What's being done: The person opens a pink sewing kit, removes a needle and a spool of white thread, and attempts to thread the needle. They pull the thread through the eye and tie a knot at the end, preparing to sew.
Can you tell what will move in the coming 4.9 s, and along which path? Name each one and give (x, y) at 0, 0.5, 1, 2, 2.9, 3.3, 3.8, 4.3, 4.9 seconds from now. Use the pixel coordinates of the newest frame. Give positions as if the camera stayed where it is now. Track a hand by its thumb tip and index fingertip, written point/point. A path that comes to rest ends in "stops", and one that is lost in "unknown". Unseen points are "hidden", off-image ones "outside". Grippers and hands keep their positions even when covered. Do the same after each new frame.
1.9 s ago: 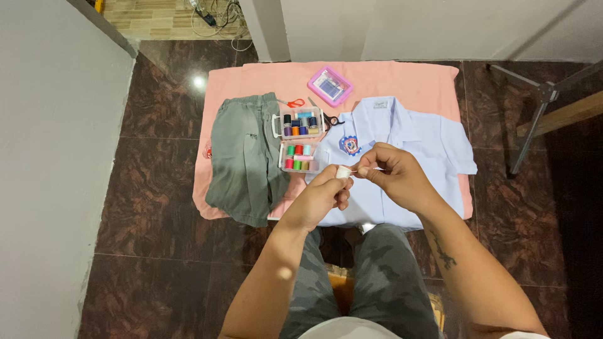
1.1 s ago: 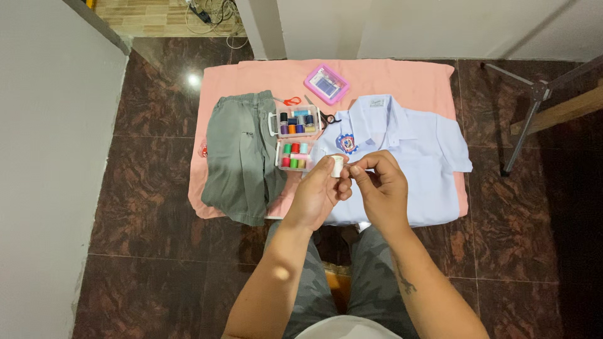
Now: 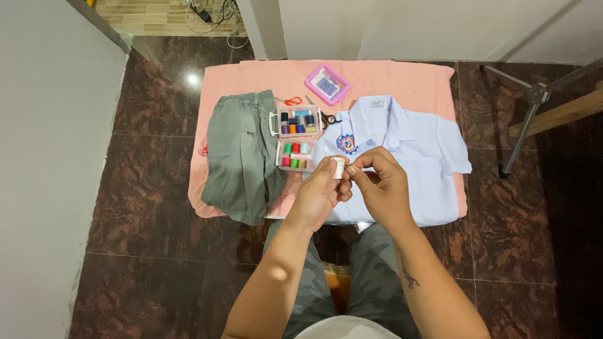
white thread spool: (337, 168) (338, 168) (338, 166) (344, 173) (334, 164) (342, 168) (344, 166) (355, 178) (377, 165)
left hand: (331, 161)/(347, 163) (331, 161)/(347, 163) (331, 159)/(345, 160) (350, 174)/(346, 174) (337, 165)/(335, 162) (345, 170)/(345, 166) (349, 173)/(345, 162) (360, 190)/(356, 171) (357, 176)/(354, 168)
right hand: (350, 169)/(352, 170) (351, 169)/(354, 169) (371, 149)/(363, 163) (370, 142)/(367, 154) (398, 135)/(392, 148) (422, 126)/(413, 141) (435, 134)/(424, 147) (450, 115)/(438, 128) (461, 110)/(449, 123)

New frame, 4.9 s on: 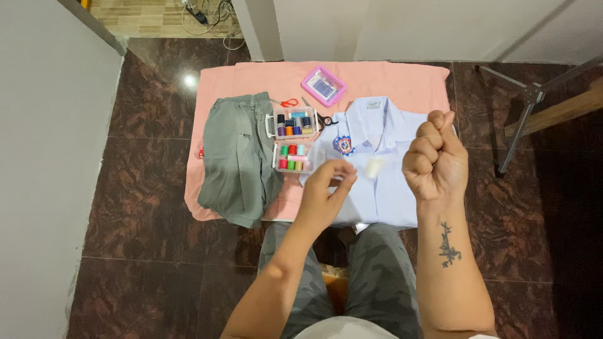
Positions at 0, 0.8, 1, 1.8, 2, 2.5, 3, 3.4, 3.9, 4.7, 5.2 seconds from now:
white thread spool: (373, 168) (369, 180) (367, 181) (367, 186) (366, 188) (351, 173) (356, 183) (352, 185) (345, 180) (342, 182) (340, 195)
left hand: (353, 179)/(350, 171) (364, 174)/(384, 161) (366, 182)/(376, 161) (365, 174)/(369, 176) (363, 174)/(370, 180) (342, 159)/(348, 169) (352, 168)/(355, 178) (345, 171)/(353, 180) (338, 171)/(346, 178) (338, 178)/(345, 182) (332, 178)/(326, 173)
right hand: (455, 113)/(444, 126) (449, 134)/(443, 151) (457, 137)/(451, 154) (461, 139)/(457, 152) (453, 139)/(449, 151) (451, 145)/(444, 158) (451, 120)/(439, 132) (438, 123)/(430, 136) (425, 163)/(420, 167) (367, 176)/(363, 181) (356, 179)/(354, 185)

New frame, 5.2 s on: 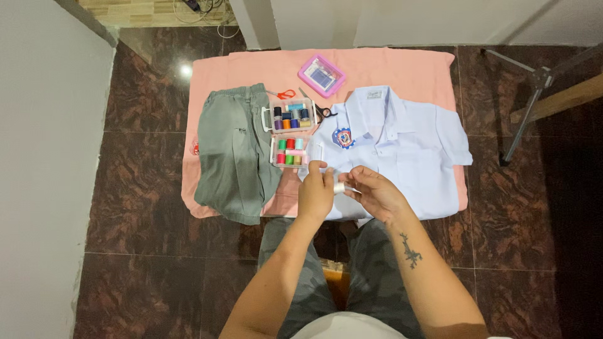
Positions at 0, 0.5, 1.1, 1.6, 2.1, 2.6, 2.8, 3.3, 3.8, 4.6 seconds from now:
white thread spool: (338, 188) (312, 198) stops
left hand: (331, 169)/(324, 165) (318, 177)/(315, 176) (314, 174)/(311, 174) (309, 190)/(308, 177) (306, 196)/(302, 192) (306, 186)/(307, 182) (305, 183)/(307, 179) (306, 178)/(312, 175) (300, 181)/(307, 182) (307, 179)/(312, 180)
right hand: (356, 170)/(353, 176) (359, 152)/(361, 157) (350, 150)/(352, 154) (315, 186)/(323, 187) (313, 188)/(320, 191) (320, 175)/(315, 170) (320, 172)/(316, 166) (318, 172)/(315, 167) (317, 177)/(314, 176) (314, 177)/(316, 179)

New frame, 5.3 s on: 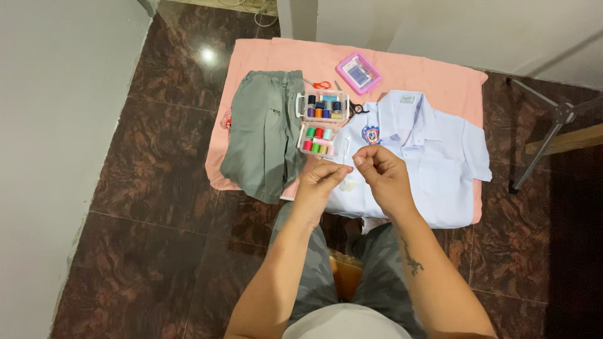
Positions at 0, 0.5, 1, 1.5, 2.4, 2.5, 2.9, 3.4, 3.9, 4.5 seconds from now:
right hand: (356, 159)/(355, 160) (354, 156)/(353, 156) (352, 158)/(349, 159) (352, 164)/(353, 165) (351, 167)/(355, 167) (350, 167)/(356, 167) (349, 169)/(355, 171) stops

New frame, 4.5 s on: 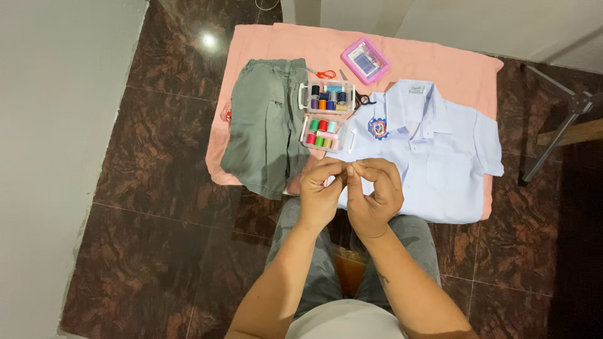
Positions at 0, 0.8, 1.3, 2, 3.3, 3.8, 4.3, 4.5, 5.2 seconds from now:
left hand: (347, 175)/(351, 168) (346, 173)/(350, 166) (346, 174)/(350, 166) (347, 174)/(350, 166) (349, 170)/(348, 166) (357, 162)/(357, 149) (359, 165)/(357, 157) (360, 163)/(356, 155) (351, 156)/(347, 150)
right hand: (351, 166)/(356, 167) (349, 166)/(355, 166) (348, 166)/(353, 166) (348, 166)/(354, 166) (351, 165)/(355, 162) (365, 157)/(364, 160) (360, 160)/(360, 163) (360, 159)/(360, 162) (364, 154)/(360, 158)

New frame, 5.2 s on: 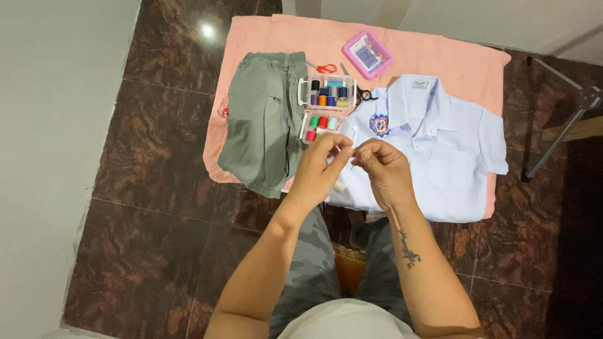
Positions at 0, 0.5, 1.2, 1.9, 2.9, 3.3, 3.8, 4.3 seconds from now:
left hand: (350, 152)/(347, 147) (358, 162)/(354, 158) (361, 163)/(356, 158) (359, 158)/(362, 151) (340, 142)/(338, 142) (351, 150)/(352, 150) (342, 153)/(345, 150) (353, 152)/(354, 151)
right hand: (364, 151)/(360, 154) (364, 152)/(362, 154) (368, 152)/(365, 153) (368, 156)/(363, 157) (358, 147)/(357, 146) (359, 144)/(359, 144) (352, 147)/(353, 146) (358, 147)/(361, 148)

